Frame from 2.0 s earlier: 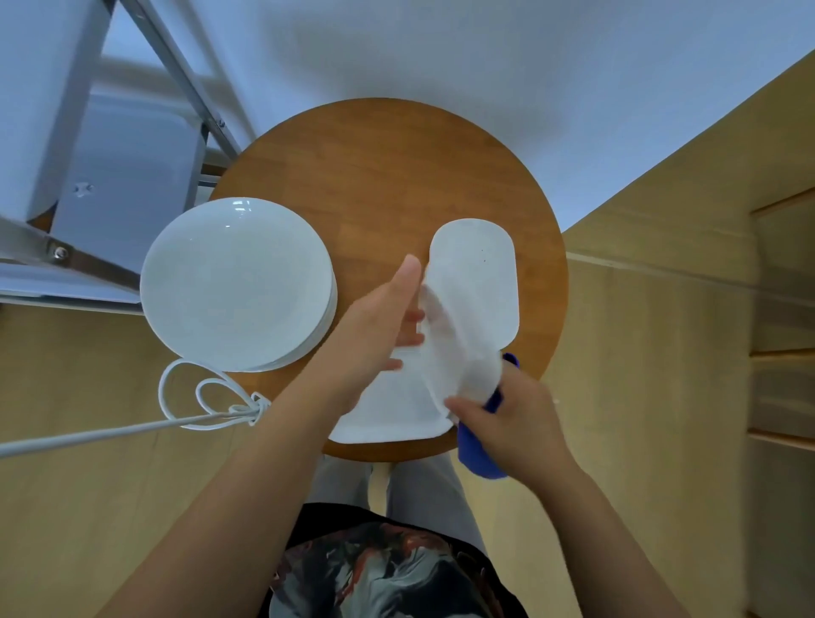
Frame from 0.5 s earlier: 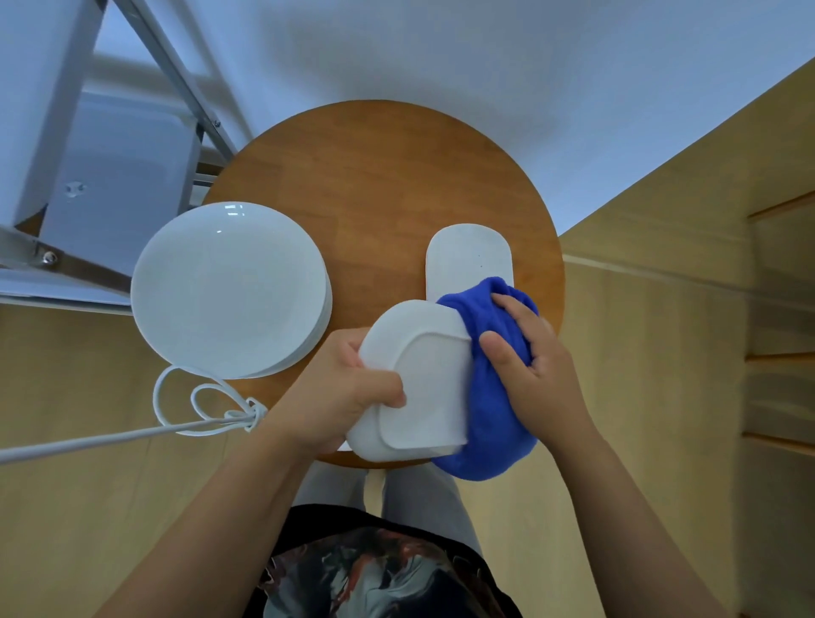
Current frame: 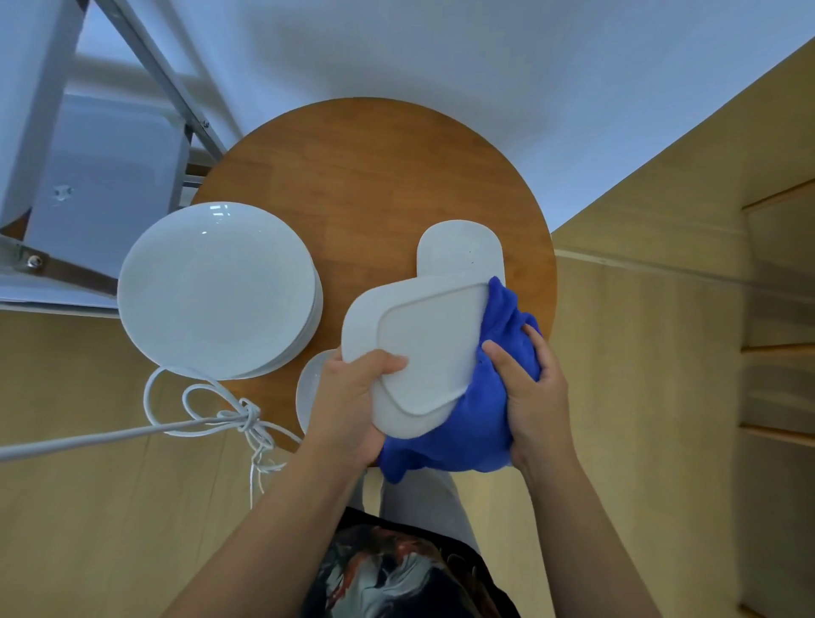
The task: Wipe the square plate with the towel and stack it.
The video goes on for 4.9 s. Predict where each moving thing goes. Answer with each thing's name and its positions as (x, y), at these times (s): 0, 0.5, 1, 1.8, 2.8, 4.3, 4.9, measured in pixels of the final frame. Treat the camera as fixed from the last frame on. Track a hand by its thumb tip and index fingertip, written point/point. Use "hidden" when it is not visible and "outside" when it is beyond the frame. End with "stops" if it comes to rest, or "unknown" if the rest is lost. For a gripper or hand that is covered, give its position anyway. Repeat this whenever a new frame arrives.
blue towel: (478, 408) (409, 351) (503, 397) (532, 413) (499, 486) (527, 367) (527, 351)
white rounded rectangular plate: (420, 350) (416, 320) (405, 318) (401, 364) (393, 430) (365, 407) (365, 407)
white rounded rectangular plate: (460, 255) (460, 255) (460, 255) (460, 255) (460, 255) (460, 255) (533, 211)
left hand: (413, 357)/(402, 316) (374, 305)/(428, 325) (343, 290)/(377, 276) (353, 330)/(381, 321) (322, 362)/(319, 390) (426, 322)/(408, 329) (417, 309)/(412, 316)
right hand: (483, 340)/(512, 316) (385, 376)/(378, 327) (508, 374)/(499, 344) (557, 367)/(545, 360) (464, 412)/(447, 407) (524, 309)/(528, 310) (528, 295)/(531, 294)

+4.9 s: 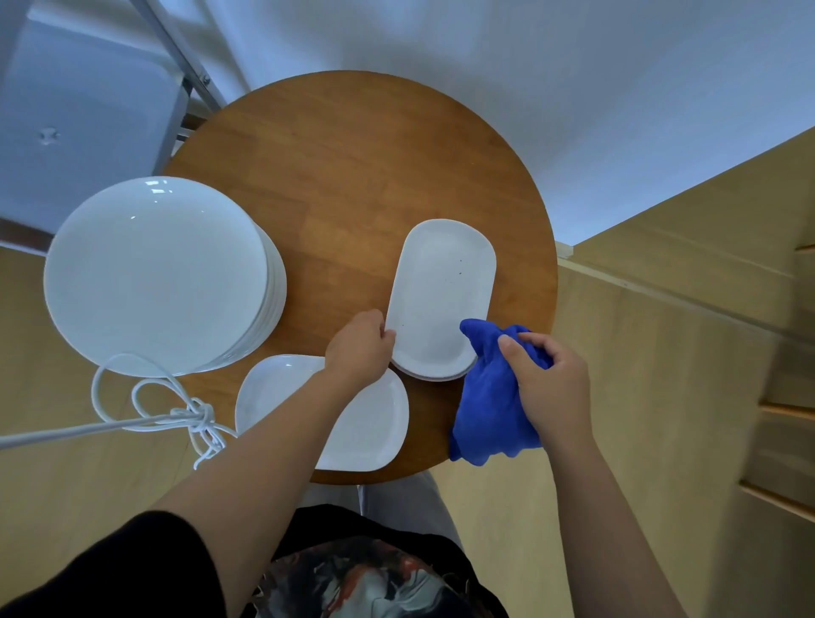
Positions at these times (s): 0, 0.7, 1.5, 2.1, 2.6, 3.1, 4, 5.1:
blue towel: (494, 398) (478, 387) (395, 398) (414, 430) (405, 448) (458, 430) (387, 408) (363, 443)
white rounded rectangular plate: (441, 297) (418, 296) (337, 405) (325, 405) (351, 380) (303, 424) (289, 415) (326, 388)
left hand: (389, 323)/(383, 330) (357, 271)/(379, 275) (343, 310)/(369, 344) (286, 304)/(295, 321) (321, 303)/(352, 320) (330, 300)/(352, 318) (315, 293)/(338, 326) (347, 273)/(388, 304)
right hand: (507, 335)/(512, 332) (458, 346)/(517, 270) (393, 336)/(445, 267) (444, 357)/(480, 341) (408, 392)/(441, 357) (484, 403)/(506, 328) (386, 438)/(398, 376) (365, 465)/(362, 461)

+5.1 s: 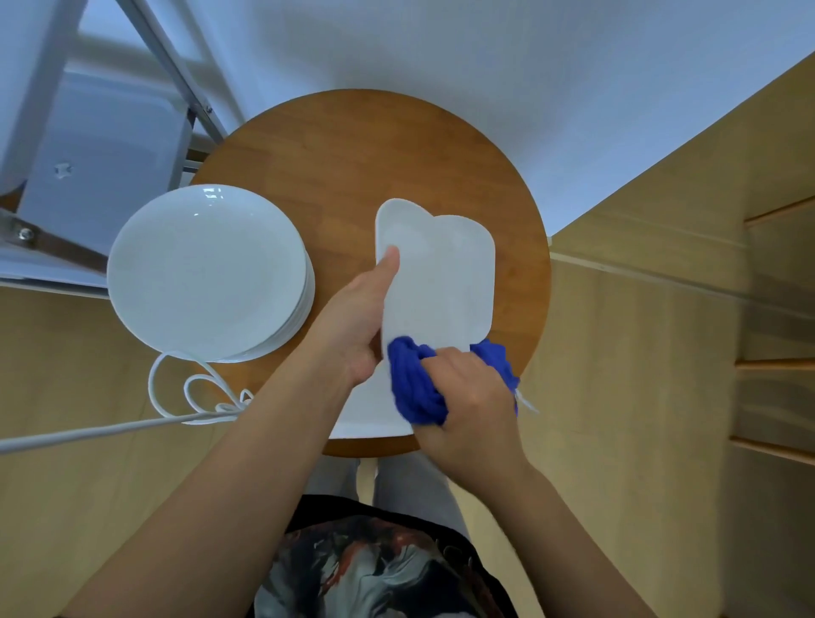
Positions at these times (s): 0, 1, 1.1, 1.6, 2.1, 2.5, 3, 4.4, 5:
blue towel: (420, 380) (442, 317) (438, 320) (501, 360) (443, 423) (414, 356) (456, 419) (489, 385) (522, 450)
white rounded rectangular plate: (420, 293) (419, 386) (410, 385) (427, 367) (429, 306) (407, 267) (398, 289) (426, 352) (448, 399)
left hand: (393, 238)/(422, 268) (437, 364)/(457, 294) (434, 373)/(462, 297) (420, 382)/(439, 304) (425, 321)/(422, 263) (397, 271)/(419, 275) (352, 281)/(379, 257) (407, 318)/(395, 327) (388, 457)/(426, 360)
right hand: (423, 401)/(424, 391) (444, 364)/(444, 271) (432, 358)/(435, 277) (488, 308)/(474, 290) (446, 339)/(452, 318) (388, 363)/(407, 310) (485, 335)/(477, 323) (477, 325)/(518, 287) (508, 372)/(512, 364)

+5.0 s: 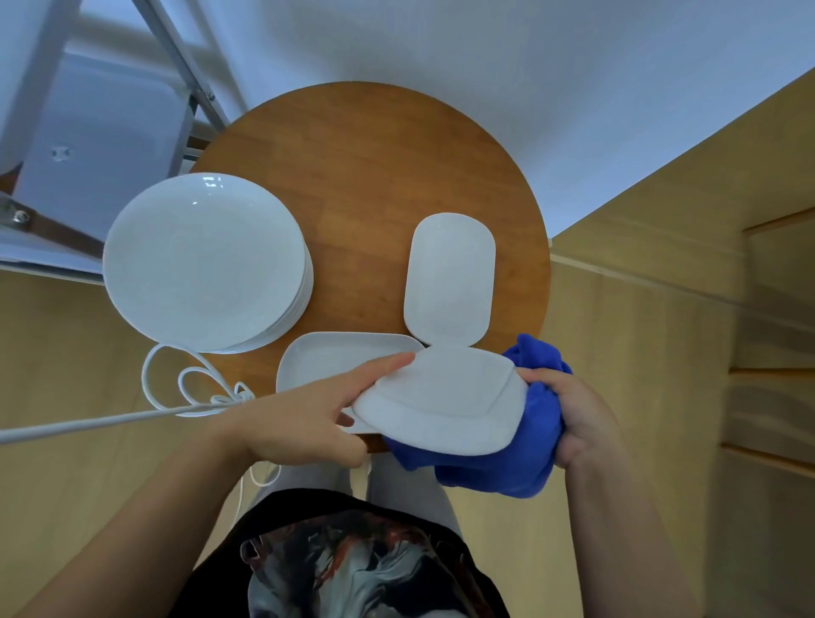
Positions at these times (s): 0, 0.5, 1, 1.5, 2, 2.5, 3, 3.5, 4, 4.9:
blue towel: (516, 452) (499, 425) (459, 433) (427, 415) (461, 414) (476, 373) (490, 370) (455, 304) (444, 295) (484, 331)
white rounded rectangular plate: (443, 399) (410, 358) (373, 375) (350, 382) (358, 390) stops
white rounded rectangular plate: (450, 279) (450, 279) (450, 279) (450, 279) (450, 279) (450, 279) (447, 257) (422, 276) (481, 284) (399, 303)
left hand: (381, 455)/(423, 359) (354, 328)/(362, 343) (320, 358)/(315, 365) (304, 376)/(270, 400) (351, 326)/(332, 334) (416, 316)/(399, 316) (396, 270)/(398, 267) (400, 243)/(413, 260) (396, 239)/(435, 268) (331, 221)/(349, 263)
right hand: (504, 374)/(509, 366) (495, 357)/(496, 366) (459, 389)/(468, 390) (430, 387)/(431, 382) (467, 363)/(475, 366) (481, 321)/(494, 328) (496, 296)/(506, 320) (441, 267)/(464, 226) (411, 297)/(423, 268) (482, 261)/(500, 250)

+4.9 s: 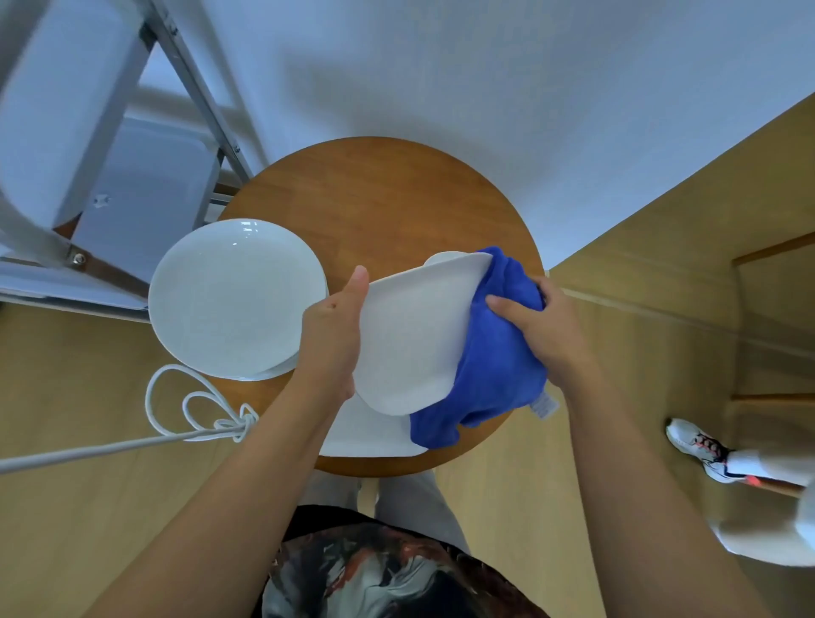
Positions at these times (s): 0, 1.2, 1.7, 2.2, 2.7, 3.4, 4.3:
blue towel: (490, 357) (519, 384) (544, 364) (487, 318) (454, 373) (499, 442) (509, 411)
white rounded rectangular plate: (418, 331) (456, 295) (439, 336) (448, 307) (454, 253) (518, 249) (472, 260)
left hand: (357, 261)/(372, 297) (424, 197)/(442, 209) (444, 197)/(458, 256) (440, 175)/(453, 241) (379, 127)/(398, 187) (444, 172)/(486, 192) (413, 147)/(425, 188)
right hand: (487, 294)/(503, 284) (503, 304)/(510, 280) (497, 313)/(526, 281) (476, 301)/(503, 237) (430, 376)/(450, 301) (503, 264)/(562, 162) (472, 383)/(497, 389)

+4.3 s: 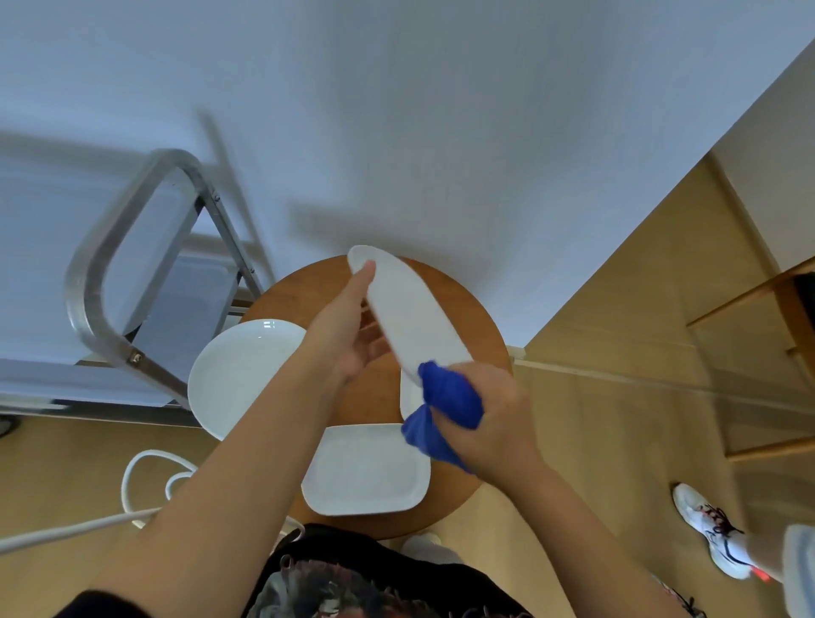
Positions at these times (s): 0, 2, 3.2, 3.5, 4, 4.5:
blue towel: (443, 408) (426, 383) (444, 390) (397, 352) (471, 431) (433, 401)
white rounded rectangular plate: (410, 319) (408, 292) (397, 312) (398, 308) (385, 313) (421, 320)
left hand: (373, 262)/(385, 283) (406, 285)/(422, 284) (377, 287)/(394, 291) (372, 279)/(427, 301) (349, 270)/(371, 273) (392, 270)/(478, 314)
right hand: (420, 395)/(432, 392) (441, 313)/(452, 304) (451, 334)/(446, 314) (383, 367)/(377, 305) (462, 384)/(452, 350) (399, 350)/(419, 319)

